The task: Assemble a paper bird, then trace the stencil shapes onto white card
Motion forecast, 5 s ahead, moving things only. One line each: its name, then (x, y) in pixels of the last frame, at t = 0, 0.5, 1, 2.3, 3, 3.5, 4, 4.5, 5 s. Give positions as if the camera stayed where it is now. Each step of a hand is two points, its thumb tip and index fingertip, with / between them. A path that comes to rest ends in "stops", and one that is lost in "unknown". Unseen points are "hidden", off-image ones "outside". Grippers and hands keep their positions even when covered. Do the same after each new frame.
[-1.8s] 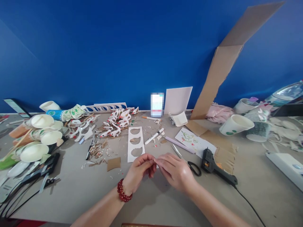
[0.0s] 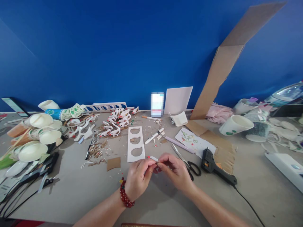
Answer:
black hot glue gun: (214, 166) (214, 166) (214, 166) (176, 159) (176, 159) (176, 160) (175, 160) (175, 161) (208, 147)
left hand: (152, 165)/(156, 166) (154, 165)/(157, 168) (152, 160)/(153, 161) (150, 155)/(151, 156) (150, 155)/(151, 156) (150, 155)/(151, 157) (150, 154)/(150, 157) (150, 155)/(150, 160) (144, 150)/(144, 153)
right hand: (158, 163)/(159, 166) (158, 162)/(158, 166) (215, 169)/(216, 158) (169, 164)/(169, 171) (168, 165)/(172, 175) (167, 165)/(172, 175) (166, 166)/(171, 176) (167, 166)/(172, 175) (197, 150)/(192, 150)

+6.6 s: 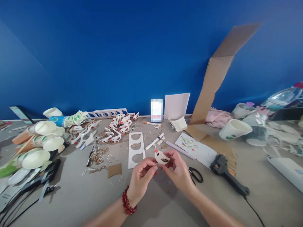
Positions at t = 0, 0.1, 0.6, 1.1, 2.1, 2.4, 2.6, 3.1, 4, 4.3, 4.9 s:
right hand: (161, 163)/(164, 156) (160, 165)/(163, 158) (163, 161)/(163, 164) (162, 160)/(163, 162) (162, 161)/(163, 164) (162, 161)/(163, 163) (162, 161)/(162, 164) (162, 161)/(163, 164) (162, 161)/(163, 164) (162, 161)/(163, 164) (164, 160)/(164, 162)

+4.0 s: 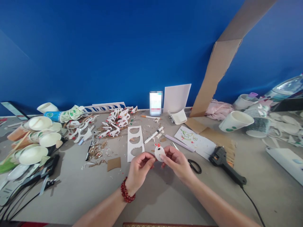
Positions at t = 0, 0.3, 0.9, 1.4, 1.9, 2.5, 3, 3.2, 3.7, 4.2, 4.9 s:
white paper bird with red comb: (160, 153) (160, 153) (161, 152) (158, 161) stops
black-handled scissors: (193, 165) (193, 165) (193, 165) (193, 165) (193, 165) (193, 165) (193, 165) (193, 165) (193, 165) (193, 165) (199, 166)
small brown cardboard square: (114, 164) (114, 164) (114, 164) (114, 164) (114, 164) (114, 164) (114, 164) (114, 164) (114, 164) (115, 158) (145, 150)
left hand: (155, 159)/(155, 163) (155, 158)/(155, 163) (152, 159)/(155, 160) (154, 158)/(153, 154) (151, 157)/(151, 153) (150, 156)/(152, 154) (124, 141)/(127, 139) (109, 143)/(112, 141) (111, 166)/(116, 160) (116, 161)/(115, 161) (148, 150)/(147, 155)
right hand: (161, 154)/(162, 157) (161, 154)/(162, 157) (163, 154)/(163, 155) (159, 158)/(158, 162) (160, 157)/(158, 153) (160, 159)/(158, 156) (165, 156)/(162, 156) (164, 155)/(163, 158) (165, 153)/(164, 157) (173, 144)/(173, 149) (199, 169)/(200, 170)

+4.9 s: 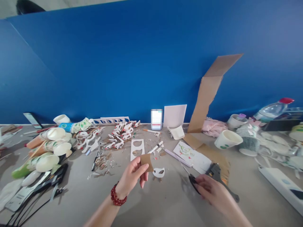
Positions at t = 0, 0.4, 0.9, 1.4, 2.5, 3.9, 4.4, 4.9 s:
black-handled scissors: (193, 180) (164, 176) stops
small brown cardboard square: (147, 163) (148, 153) (148, 152) (149, 153) stops
left hand: (149, 163)/(148, 168) (150, 155)/(149, 162) (151, 156)/(152, 160) (152, 157)/(153, 160) (153, 157)/(154, 161) (153, 159)/(154, 163) stops
right hand: (194, 183)/(196, 185) (165, 181)/(163, 185) (162, 183)/(165, 184) (159, 184)/(166, 183) (159, 184)/(167, 184) (158, 183)/(166, 184) (158, 182)/(165, 184) (159, 180)/(165, 184)

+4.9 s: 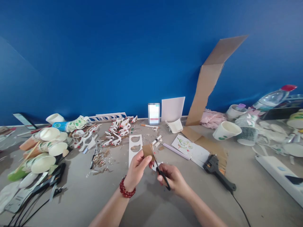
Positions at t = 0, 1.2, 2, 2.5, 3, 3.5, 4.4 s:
small brown cardboard square: (148, 152) (150, 155) (151, 160) (151, 160) (153, 160) (154, 162) (155, 163)
right hand: (157, 176)/(164, 179) (159, 175)/(167, 178) (162, 179)/(164, 182) stops

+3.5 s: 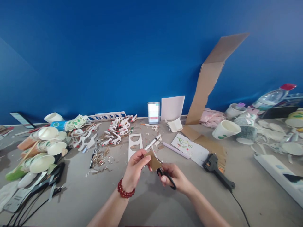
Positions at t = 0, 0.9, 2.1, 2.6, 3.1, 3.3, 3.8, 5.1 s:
black-handled scissors: (161, 172) (163, 172) (165, 172) (164, 171) (163, 171) (163, 171) (173, 159) (169, 163)
small brown cardboard square: (154, 161) (154, 163) (157, 164) (157, 163) (157, 163) (158, 163) (160, 159) (157, 157)
left hand: (150, 156)/(149, 162) (152, 157)/(150, 163) (155, 159)/(153, 165) (154, 158)/(154, 162) (154, 158)/(151, 162) (155, 157)/(152, 162) (160, 157)/(158, 158) (157, 155)/(156, 161)
right hand: (162, 178)/(164, 179) (161, 177)/(165, 180) (161, 177)/(156, 174) (160, 175)/(164, 178) (160, 173)/(163, 179) (160, 173)/(164, 180) (165, 161)/(167, 161) (160, 164)/(162, 168)

